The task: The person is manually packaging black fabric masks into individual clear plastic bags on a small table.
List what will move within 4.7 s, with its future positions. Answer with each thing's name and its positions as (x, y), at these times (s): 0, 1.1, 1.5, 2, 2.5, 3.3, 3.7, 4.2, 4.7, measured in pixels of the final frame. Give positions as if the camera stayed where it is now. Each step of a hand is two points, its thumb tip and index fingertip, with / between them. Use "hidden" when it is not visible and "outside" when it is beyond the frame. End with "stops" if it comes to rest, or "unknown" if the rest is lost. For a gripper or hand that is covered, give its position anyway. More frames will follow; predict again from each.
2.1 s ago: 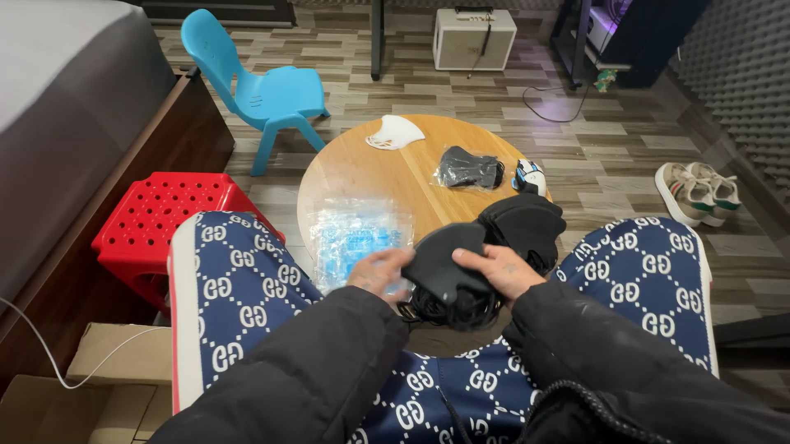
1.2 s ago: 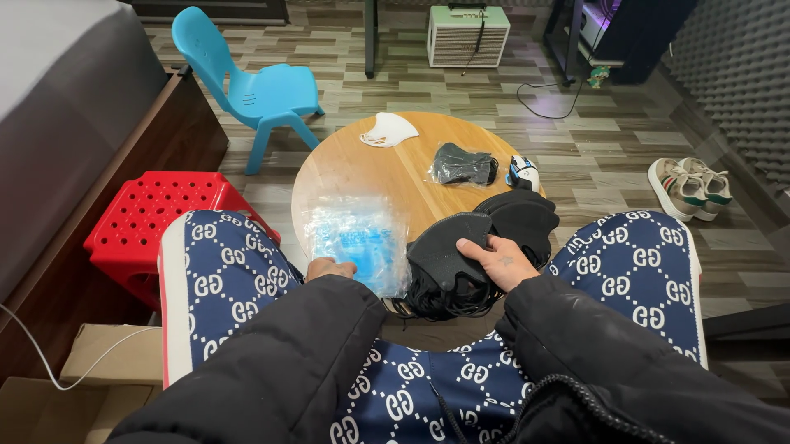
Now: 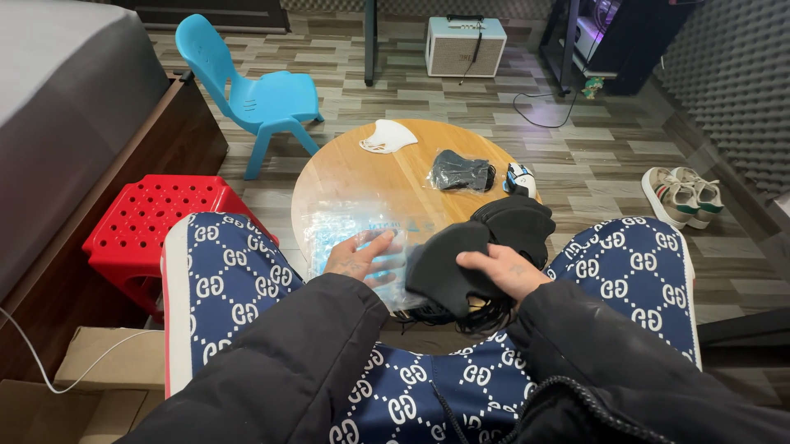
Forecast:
small stack of black masks: (452, 269) (455, 244) (449, 250) (440, 261) (427, 255) (404, 242) (403, 235) (424, 210) (468, 196)
clear plastic bag: (380, 259) (428, 273) (428, 268) (430, 263) (433, 255) (410, 247) (410, 236) (426, 203) (464, 195)
left hand: (395, 233)/(384, 235) (444, 252)/(436, 240) (441, 247)/(432, 229) (410, 229)/(376, 186) (421, 248)/(412, 237) (401, 232)/(387, 228) (393, 225)/(376, 223) (422, 207)/(401, 212) (435, 227)/(428, 231)
right hand: (448, 257)/(454, 257) (450, 241)/(446, 228) (459, 247)/(456, 245) (458, 259)/(462, 265) (425, 251)/(435, 255) (452, 228)/(449, 231) (475, 227)/(472, 221) (437, 238)/(436, 250) (487, 202)/(492, 209)

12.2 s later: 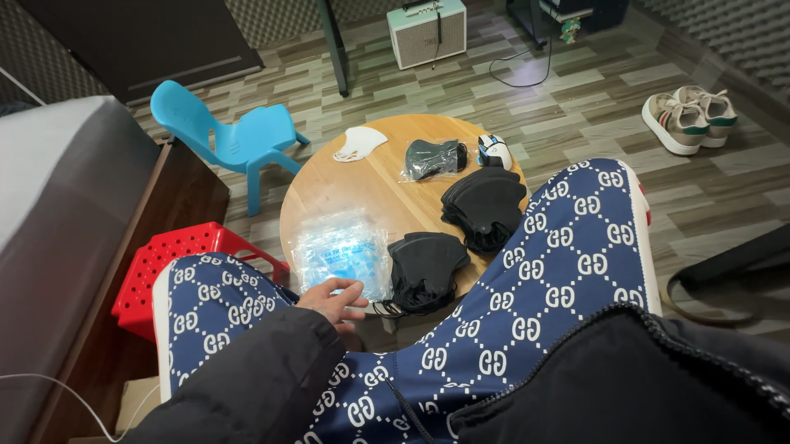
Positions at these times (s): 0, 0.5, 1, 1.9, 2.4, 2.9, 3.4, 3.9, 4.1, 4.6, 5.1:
thick stack of black masks: hidden hidden (495, 110) (321, 279) (331, 274) (305, 274) (315, 273) (337, 268) (352, 270) (346, 255) (367, 253)
left hand: (362, 283)/(357, 286) (337, 256)/(335, 260) (293, 237)/(305, 236) (322, 264)/(333, 235) (322, 252)/(335, 233) (325, 254)/(337, 242) (316, 228)/(330, 229) (338, 227)/(326, 230) (346, 230)/(333, 228) (324, 228)/(322, 190) (302, 223)/(323, 225)

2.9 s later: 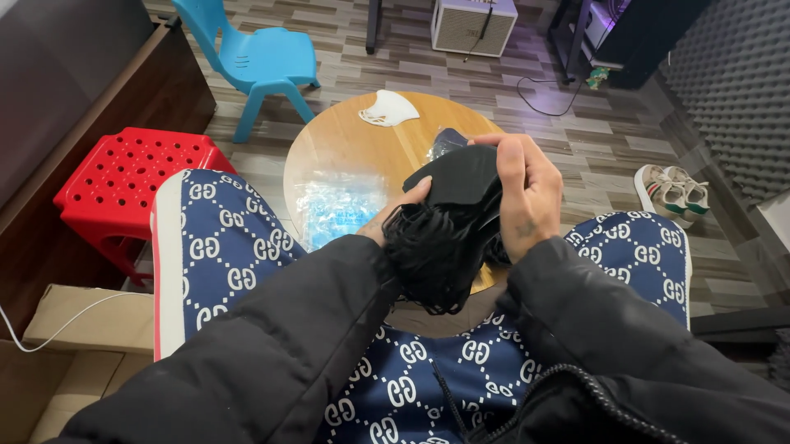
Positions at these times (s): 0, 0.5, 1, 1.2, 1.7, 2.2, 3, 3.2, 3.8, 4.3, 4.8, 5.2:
thick stack of black masks: (447, 222) (456, 225) (454, 226) (453, 231) (466, 215) (468, 218) (457, 245) (457, 258) (443, 239) (450, 242) (456, 249) (457, 251)
left hand: (458, 207)/(423, 197) (455, 178)/(415, 182) (449, 183)/(398, 181) (454, 188)/(405, 181) (458, 180)/(433, 138) (423, 166)/(402, 174) (473, 242)/(431, 219) (469, 250)/(424, 243) (431, 256)/(408, 254) (423, 251)/(406, 248) (413, 257)/(404, 252) (413, 256)/(406, 252)
right hand: (508, 137)/(475, 137) (516, 142)/(483, 150) (501, 155)/(468, 172) (473, 183)/(463, 194) (483, 171)/(468, 187) (497, 172)/(482, 191) (481, 206)/(462, 230) (473, 224)/(473, 244) (452, 214)/(478, 225) (477, 225)/(497, 217) (474, 241)/(496, 221) (485, 231)/(501, 223)

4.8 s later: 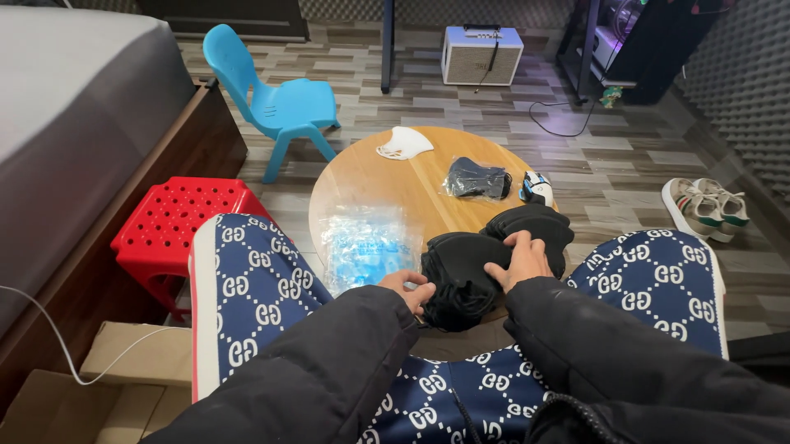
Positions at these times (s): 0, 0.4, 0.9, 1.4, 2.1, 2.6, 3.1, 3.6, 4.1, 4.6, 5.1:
thick stack of black masks: (462, 274) (463, 277) (464, 255) stops
thin bunch of black masks: hidden hidden (473, 251) (439, 273) (427, 281) (429, 284) (426, 282) (434, 280) (432, 276) (438, 281) (449, 278)
left hand: (429, 284)/(421, 280) (429, 283)/(423, 280) (433, 250)/(415, 250) (437, 247)/(428, 250) (414, 263)/(392, 263) (414, 268)/(392, 266) (410, 263)/(391, 265) (403, 255)/(393, 261) (417, 242)/(411, 263) (435, 240)/(416, 258) (416, 232)/(425, 228)
right hand: (489, 267)/(510, 246) (500, 257)/(516, 248) (510, 236)/(505, 231) (471, 258)/(465, 253) (488, 270)/(503, 248) (493, 270)/(511, 248) (512, 248)/(513, 246) (473, 265)/(470, 259) (468, 267)/(466, 261) (469, 252)/(460, 269) (473, 253)/(462, 264)

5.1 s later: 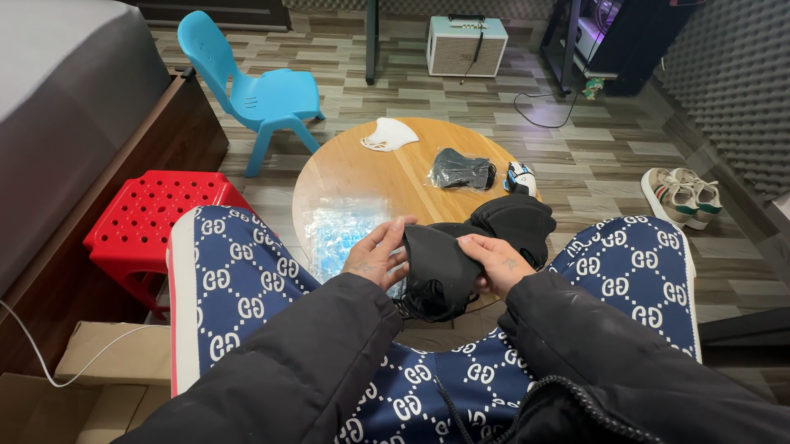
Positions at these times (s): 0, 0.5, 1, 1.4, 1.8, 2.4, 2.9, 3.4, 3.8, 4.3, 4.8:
thin bunch of black masks: (437, 266) (435, 267) (410, 268) (413, 269) (412, 270) (407, 265) (420, 267) (423, 266) (423, 267) (435, 266) (434, 267)
left hand: (403, 220)/(412, 217) (399, 212)/(413, 219) (387, 248)/(371, 258) (393, 247)/(376, 257) (395, 248)/(378, 258) (385, 245)/(371, 256) (389, 240)/(385, 253) (404, 231)/(408, 250) (417, 228)/(405, 241) (403, 222)/(407, 219) (398, 217)/(408, 220)
right hand: (460, 241)/(450, 253) (457, 240)/(450, 251) (469, 241)/(470, 241) (472, 261)/(487, 237) (481, 254)/(498, 239) (506, 230)/(501, 229) (459, 251)/(458, 248) (456, 250)/(452, 256) (457, 251)/(453, 261) (460, 239)/(453, 250) (456, 240)/(449, 254)

